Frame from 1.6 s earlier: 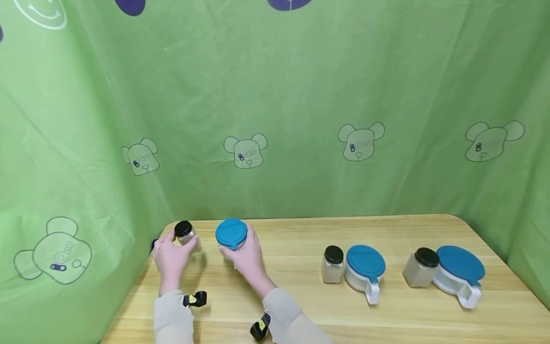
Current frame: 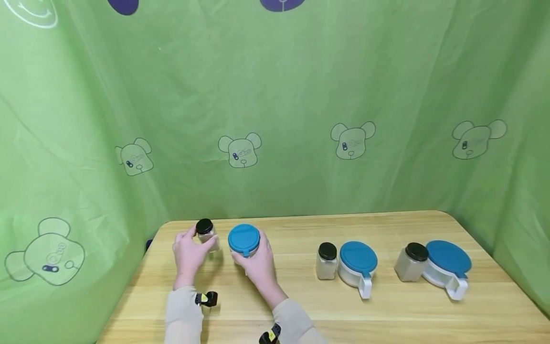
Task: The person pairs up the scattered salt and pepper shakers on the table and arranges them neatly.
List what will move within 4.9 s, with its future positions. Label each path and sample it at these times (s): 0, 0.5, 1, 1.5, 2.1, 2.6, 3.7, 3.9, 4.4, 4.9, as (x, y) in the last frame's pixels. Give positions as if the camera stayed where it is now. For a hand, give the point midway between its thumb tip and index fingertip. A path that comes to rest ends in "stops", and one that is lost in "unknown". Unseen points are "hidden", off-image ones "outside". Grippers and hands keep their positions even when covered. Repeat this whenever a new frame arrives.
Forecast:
small glass shaker with black lid: (207, 236) (217, 235) (221, 238) (223, 241) (226, 246) (230, 250) (237, 252) (238, 253) (239, 255) (240, 257)
white jar with blue lid: (245, 245) (251, 246) (253, 246) (258, 247) (260, 251) (263, 252) (268, 255) stops
left hand: (224, 229) (233, 229) (237, 231) (239, 235) (243, 239) (247, 243) (254, 245) (254, 245) (256, 247) (258, 249)
right hand: (258, 239) (265, 239) (267, 241) (272, 242) (274, 246) (277, 248) (282, 251) stops

